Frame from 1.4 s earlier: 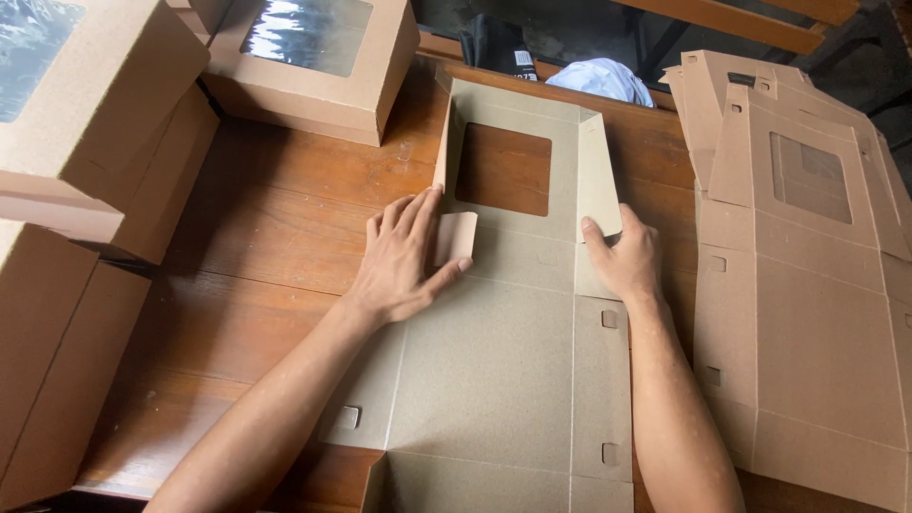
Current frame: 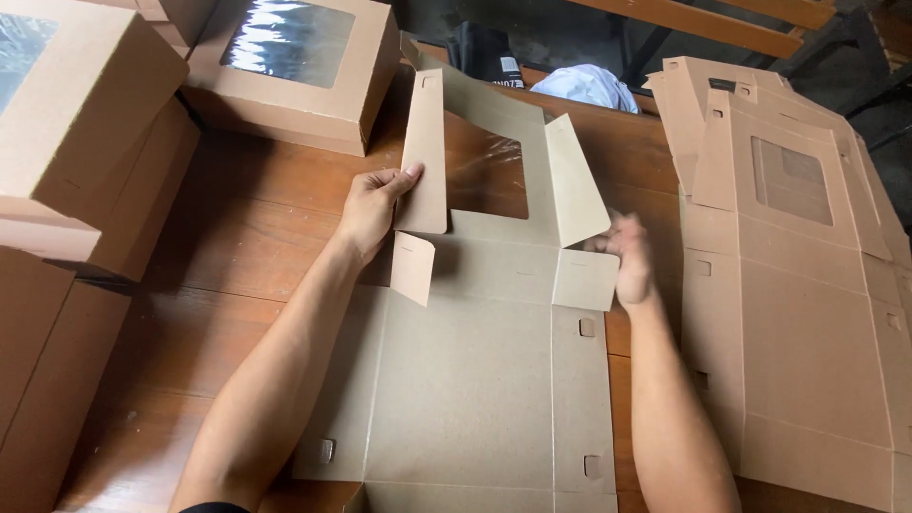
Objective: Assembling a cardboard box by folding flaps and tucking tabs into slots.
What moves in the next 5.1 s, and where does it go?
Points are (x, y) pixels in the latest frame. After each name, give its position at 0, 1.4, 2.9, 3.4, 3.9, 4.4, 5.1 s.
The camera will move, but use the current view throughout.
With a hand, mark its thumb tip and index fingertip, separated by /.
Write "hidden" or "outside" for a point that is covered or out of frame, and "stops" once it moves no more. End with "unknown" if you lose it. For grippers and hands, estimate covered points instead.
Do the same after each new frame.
cardboard box blank with clear window: (475, 289) (468, 318) (464, 348) (459, 354) (457, 356) (451, 359) (451, 368)
left hand: (419, 168)/(419, 188) (430, 143)/(432, 189) (397, 95)/(401, 130) (386, 104)/(390, 139) (386, 103)/(391, 130) (370, 106)/(376, 128) (386, 110)/(387, 139)
right hand: (633, 216)/(589, 215) (611, 254)/(547, 214) (609, 276)/(527, 222) (596, 279)/(519, 230) (583, 279)/(515, 226) (601, 247)/(576, 236) (556, 231)/(556, 243)

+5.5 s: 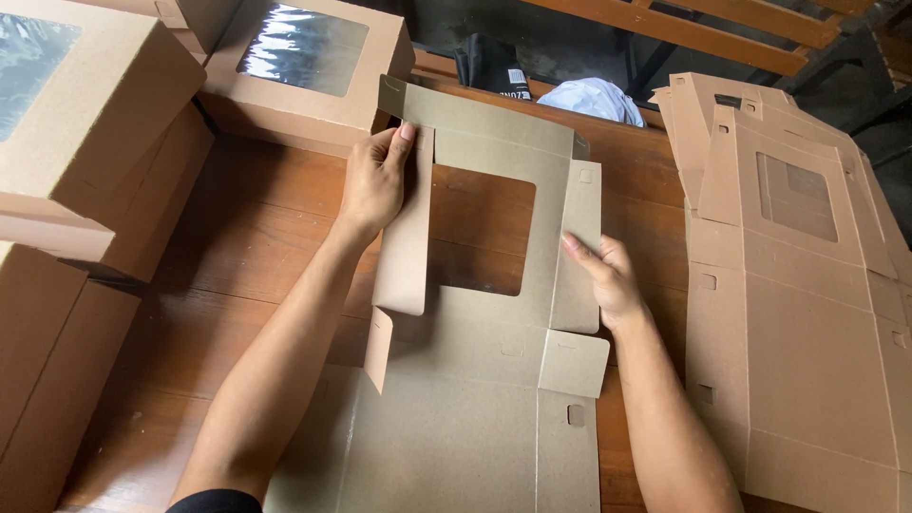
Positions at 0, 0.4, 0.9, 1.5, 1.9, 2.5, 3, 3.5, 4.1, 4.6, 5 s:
cardboard box blank with clear window: (459, 369) (462, 353) (470, 346) (478, 339) (479, 330) (483, 327) (483, 320) (478, 318) (479, 320) (477, 322) (475, 330)
left hand: (407, 122)/(408, 164) (417, 136)/(421, 179) (431, 149)/(427, 196) (439, 154)/(429, 196) (439, 162)/(436, 195) (444, 166)/(440, 200) (433, 158)/(425, 190) (434, 153)/(434, 189) (425, 153)/(428, 184) (426, 154)/(424, 184) (426, 129)/(432, 162)
right hand: (563, 230)/(567, 245) (579, 225)/(582, 240) (591, 216)/(593, 231) (595, 212)/(595, 224) (605, 210)/(603, 221) (612, 212)/(609, 213) (598, 215)/(596, 203) (599, 218)/(597, 204) (600, 224)/(598, 212) (592, 218)/(590, 206) (581, 229)/(581, 215)

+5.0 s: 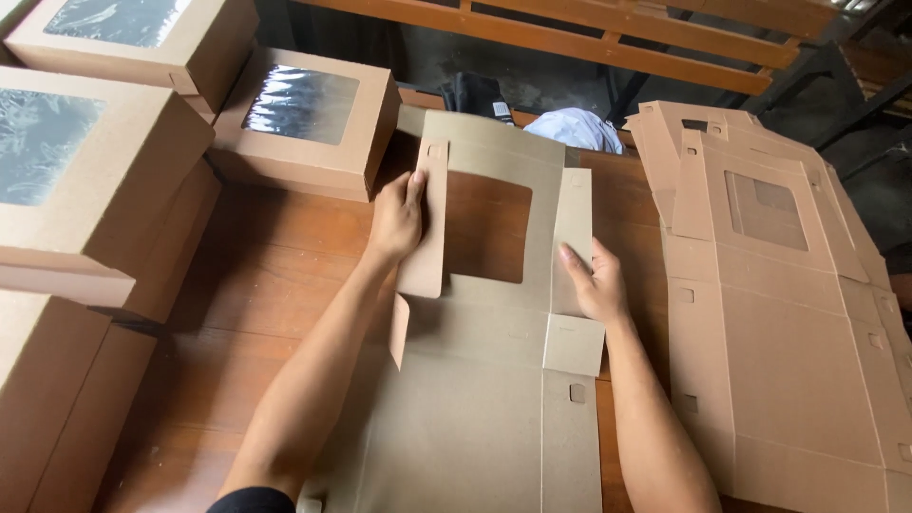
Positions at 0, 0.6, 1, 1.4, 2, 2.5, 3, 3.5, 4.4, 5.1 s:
cardboard box blank with clear window: (470, 352) (471, 351) (470, 351) (471, 350) (468, 349) (467, 357) (467, 367) (467, 369) (466, 372) (459, 385)
left hand: (416, 169)/(423, 198) (417, 176)/(423, 206) (415, 166)/(418, 196) (418, 163)/(420, 188) (420, 148)/(422, 166) (418, 143)/(415, 165) (410, 134)/(409, 159) (411, 131)/(411, 158) (394, 128)/(394, 147) (407, 121)/(392, 159)
right hand: (564, 253)/(564, 240) (568, 246)/(565, 241) (568, 247)/(565, 243) (566, 247)/(566, 242) (569, 242)/(567, 234) (574, 248)/(571, 240) (569, 259)/(569, 262) (568, 261)/(568, 266) (565, 261)/(573, 274) (562, 277)/(568, 292)

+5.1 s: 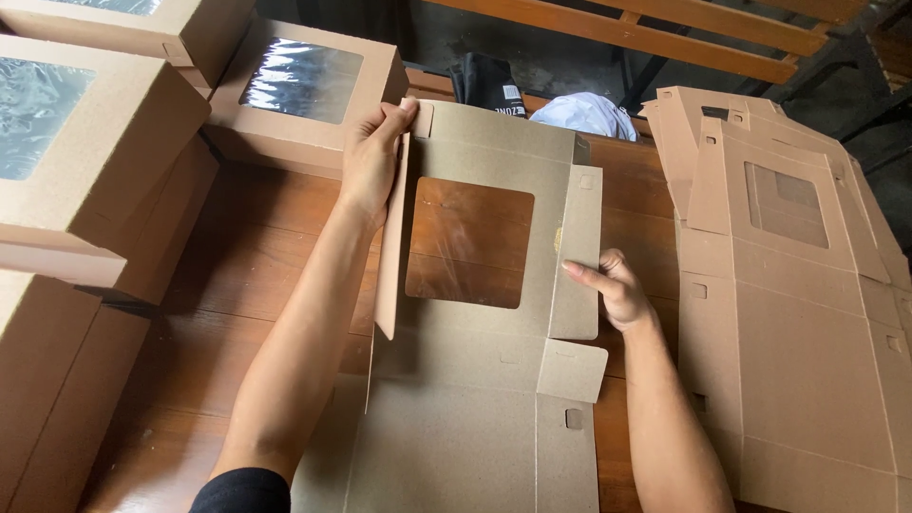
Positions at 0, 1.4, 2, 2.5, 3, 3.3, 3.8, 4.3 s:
left hand: (410, 99)/(394, 140) (403, 93)/(398, 118) (402, 91)/(404, 113) (398, 94)/(402, 110) (394, 94)/(397, 109) (393, 94)/(399, 120) (393, 100)/(394, 131) (391, 106)/(392, 137)

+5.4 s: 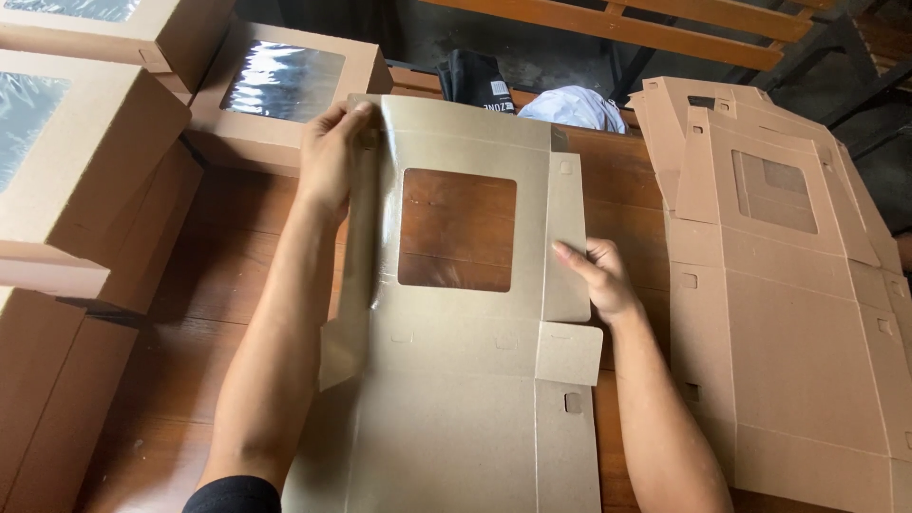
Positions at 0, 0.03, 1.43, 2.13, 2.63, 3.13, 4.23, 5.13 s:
cardboard box blank with clear window: (453, 366) (453, 363) (491, 252) (483, 197) (479, 196) (485, 196) (488, 198) (482, 203)
left hand: (368, 105)/(364, 126) (363, 103)/(362, 126) (381, 446)/(416, 331) (407, 349)/(363, 272) (401, 339)/(365, 274) (406, 334)/(380, 295) (391, 402)/(421, 317) (366, 368)/(395, 311)
right hand: (559, 251)/(555, 258) (559, 249)/(554, 252) (602, 221)/(617, 200) (561, 308)/(616, 275) (561, 343)/(617, 296) (564, 340)/(611, 300) (573, 375)/(573, 302) (594, 399)/(572, 327)

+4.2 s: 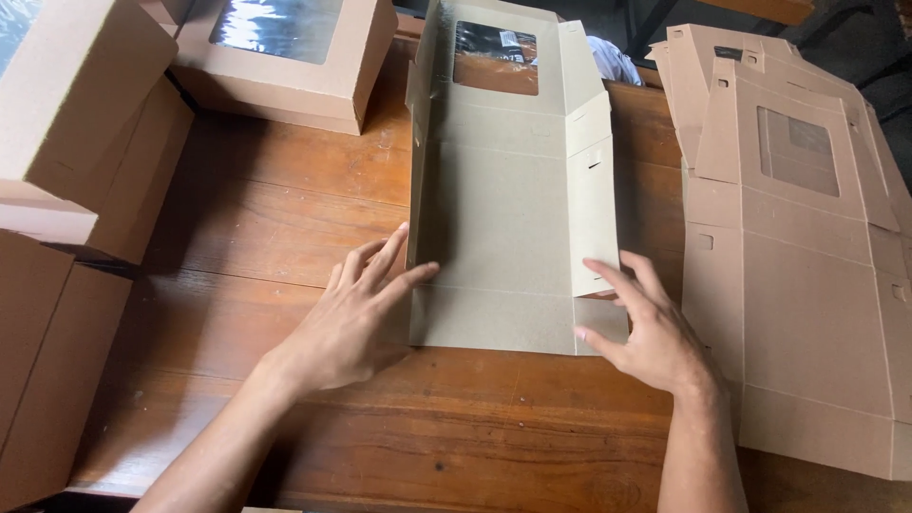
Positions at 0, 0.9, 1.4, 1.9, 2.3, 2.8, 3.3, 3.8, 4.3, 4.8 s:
left hand: (398, 358)/(430, 272) (374, 323)/(403, 265) (377, 290)/(392, 266) (391, 290)/(383, 250) (375, 273)/(371, 240) (394, 283)/(399, 255) (406, 295)/(401, 254) (372, 266)/(374, 254) (390, 280)/(375, 243) (383, 269)/(375, 261)
right hand: (585, 334)/(587, 260) (605, 358)/(586, 286) (593, 337)/(597, 297) (595, 356)/(605, 264) (600, 372)/(628, 259) (606, 341)/(620, 278) (606, 345)/(618, 275) (591, 384)/(614, 258) (631, 314)/(625, 259) (606, 360)/(611, 266)

